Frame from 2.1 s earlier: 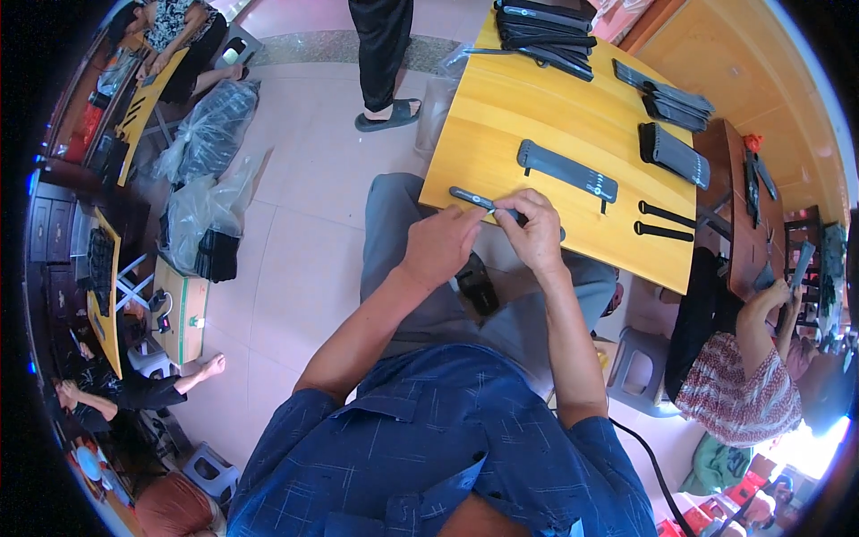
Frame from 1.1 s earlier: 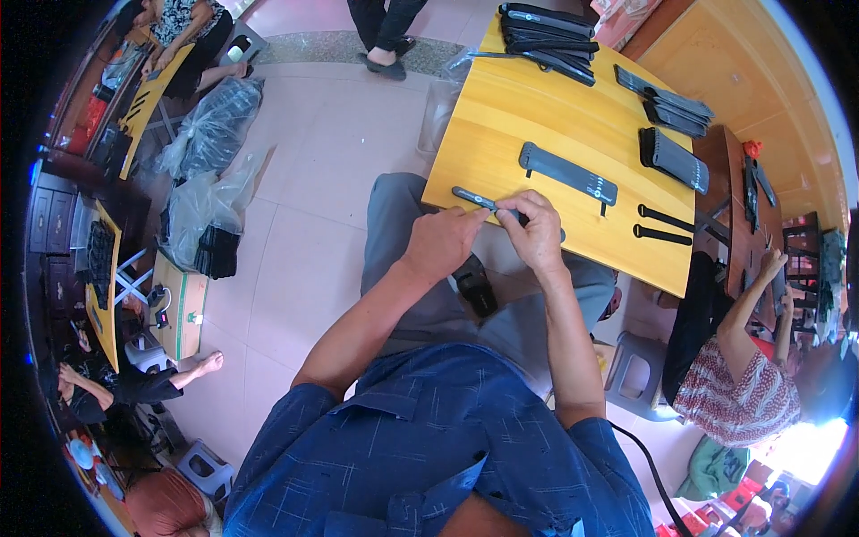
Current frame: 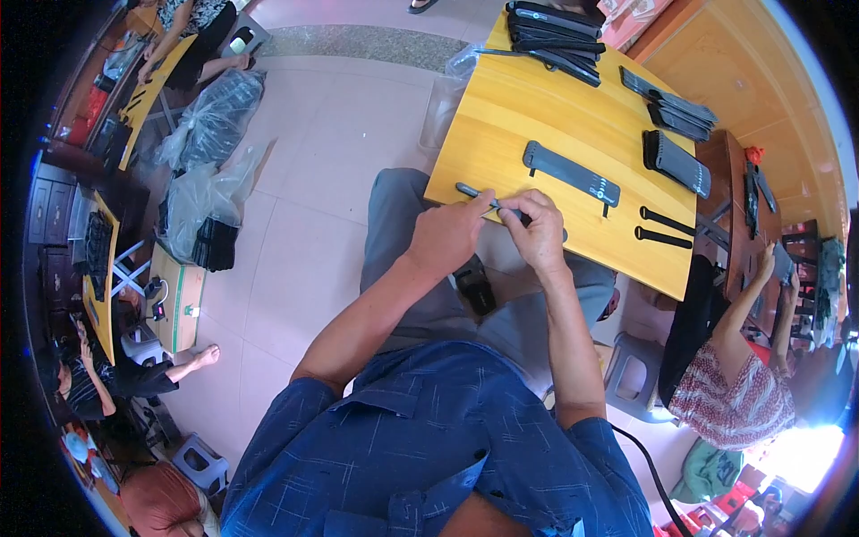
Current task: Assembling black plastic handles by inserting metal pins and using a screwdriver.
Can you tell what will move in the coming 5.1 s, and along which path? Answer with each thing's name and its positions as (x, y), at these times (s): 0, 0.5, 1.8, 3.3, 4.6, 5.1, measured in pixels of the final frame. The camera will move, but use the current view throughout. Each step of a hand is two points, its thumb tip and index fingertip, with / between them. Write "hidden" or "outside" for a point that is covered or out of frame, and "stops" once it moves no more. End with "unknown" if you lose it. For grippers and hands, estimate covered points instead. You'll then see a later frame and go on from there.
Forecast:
left hand: (482, 222)/(489, 199) (475, 214)/(478, 194) (455, 199)/(462, 177) (457, 209)/(460, 193) (454, 199)/(464, 198) (456, 204)/(456, 205)
right hand: (502, 213)/(504, 205) (503, 214)/(502, 207) (502, 211)/(501, 206) (481, 204)/(485, 202) (483, 203)/(488, 200) (481, 191)/(485, 193)

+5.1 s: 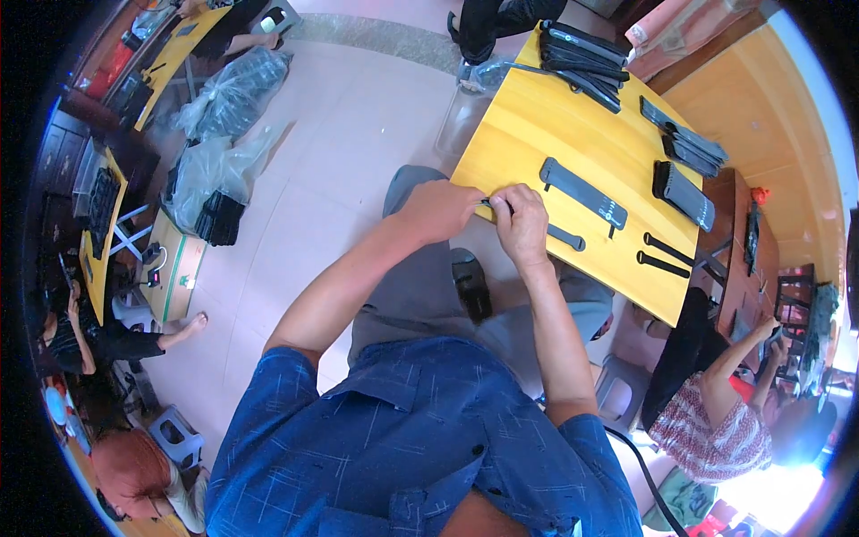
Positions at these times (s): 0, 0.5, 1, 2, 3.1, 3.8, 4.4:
narrow gray strip with white logo: (532, 223) hidden hidden (499, 255) (525, 216) stops
small yellow-handled screwdriver: hidden (488, 219) (469, 224) (422, 236) (478, 219) (488, 221) (495, 223)
left hand: (470, 209)/(469, 209) (506, 232)/(490, 248) (524, 261)/(498, 264) (441, 230)/(433, 258) (496, 184)/(492, 211) (482, 218)/(491, 200) (486, 233)/(495, 215)
right hand: (495, 199)/(500, 202) (503, 230)/(505, 233) (529, 238)/(519, 241) (684, 306)/(684, 308) (531, 231)/(534, 216) (522, 225)/(526, 217) (524, 223)/(525, 215)

